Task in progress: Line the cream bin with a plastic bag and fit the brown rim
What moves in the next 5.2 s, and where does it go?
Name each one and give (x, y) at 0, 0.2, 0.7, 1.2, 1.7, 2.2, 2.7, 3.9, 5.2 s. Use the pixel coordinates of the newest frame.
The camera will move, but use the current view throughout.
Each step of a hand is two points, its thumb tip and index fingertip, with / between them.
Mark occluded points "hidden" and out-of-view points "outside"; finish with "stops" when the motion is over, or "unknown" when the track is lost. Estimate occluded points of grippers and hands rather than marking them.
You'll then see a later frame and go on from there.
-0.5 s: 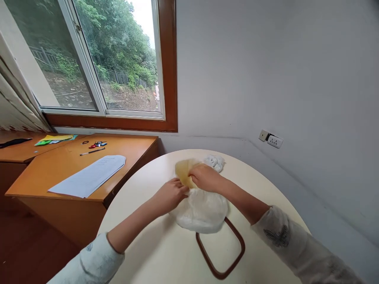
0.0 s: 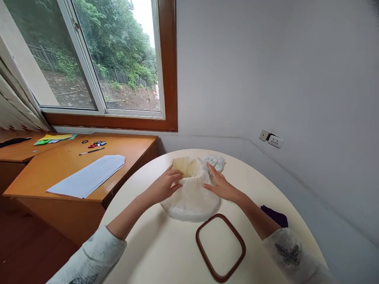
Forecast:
white plastic bin liner: (191, 194) (191, 193) (188, 193) (185, 191) (183, 191) (187, 192) stops
brown square bin rim: (220, 247) (220, 247) (220, 247) (220, 247) (220, 247) (220, 247) (221, 250) (186, 165) (186, 168)
left hand: (183, 184)/(184, 185) (185, 190)/(174, 159) (173, 183)/(163, 165) (179, 147)/(184, 154) (179, 150)/(179, 157) (180, 168)/(181, 156) (182, 190)/(185, 172) (172, 155)/(167, 154) (175, 165)/(174, 156)
right hand: (204, 185)/(208, 163) (201, 186)/(204, 166) (205, 186)/(204, 169) (198, 167)/(196, 159) unknown

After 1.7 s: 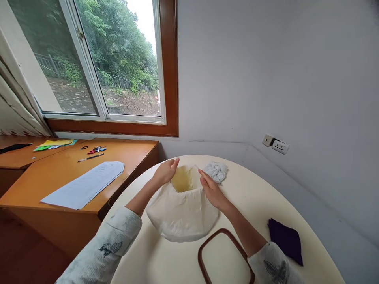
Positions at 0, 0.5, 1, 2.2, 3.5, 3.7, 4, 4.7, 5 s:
brown square bin rim: (226, 261) (226, 261) (227, 274) (187, 176) (187, 178) (187, 178) (188, 180) stops
left hand: (180, 159)/(180, 166) (181, 180)/(182, 167) (184, 204)/(186, 184) (172, 166)/(167, 164) (176, 175)/(175, 165) (175, 177)/(175, 165) stops

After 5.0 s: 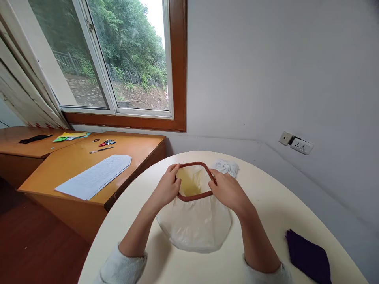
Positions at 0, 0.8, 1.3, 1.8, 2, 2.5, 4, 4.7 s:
right hand: (216, 182)/(209, 176) (216, 183)/(211, 180) (217, 183)/(213, 183) (217, 184)/(213, 183) (217, 184)/(212, 184) (216, 183)/(213, 184) (216, 185)/(211, 182) (214, 182)/(210, 173)

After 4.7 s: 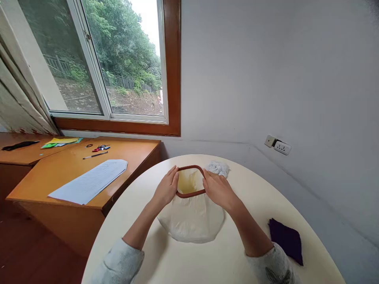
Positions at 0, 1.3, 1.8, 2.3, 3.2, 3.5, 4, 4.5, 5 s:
cream plastic bin: (191, 198) (251, 182) (250, 186) stops
white plastic bin liner: (191, 211) (248, 191) stops
brown square bin rim: (191, 181) (254, 163) (253, 172) stops
left hand: (178, 174)/(181, 168) (153, 195)/(155, 195) (156, 194)/(158, 197) (161, 195)/(162, 198) (191, 235)/(197, 213) (192, 238)/(198, 214) unknown
right hand: (206, 179)/(203, 172) (268, 180)/(265, 177) (268, 184)/(261, 181) (271, 187)/(262, 176) (217, 235)/(213, 213) stops

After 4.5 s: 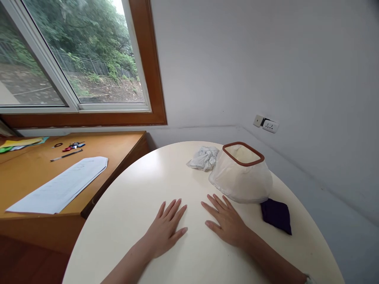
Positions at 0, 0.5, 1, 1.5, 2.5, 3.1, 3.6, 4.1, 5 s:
cream plastic bin: (242, 168) (242, 168) (242, 168) (242, 168) (242, 168) (242, 168) (241, 171) (239, 181) (187, 218)
white plastic bin liner: (241, 177) (241, 177) (241, 177) (241, 177) (241, 177) (241, 177) (237, 181) (238, 193) (186, 246)
brown square bin rim: (243, 154) (243, 154) (243, 154) (243, 154) (243, 154) (243, 154) (244, 155) (241, 159) (186, 191)

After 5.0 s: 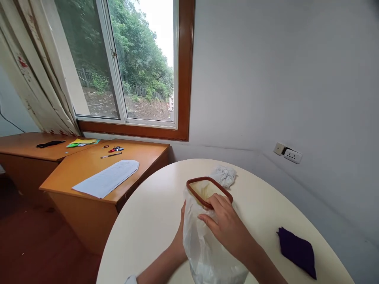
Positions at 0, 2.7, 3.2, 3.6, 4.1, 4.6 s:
cream plastic bin: (207, 217) hidden hidden (206, 216) (208, 227) (208, 227)
white plastic bin liner: (208, 233) hidden (201, 233) (197, 226) (199, 205) (203, 208)
brown square bin rim: (209, 193) (250, 233) (252, 238) stops
right hand: (203, 213)/(207, 213) (231, 197)/(232, 208) (224, 210)/(214, 204) (225, 206)/(217, 199) (228, 183)/(226, 186) (246, 184)/(240, 184)

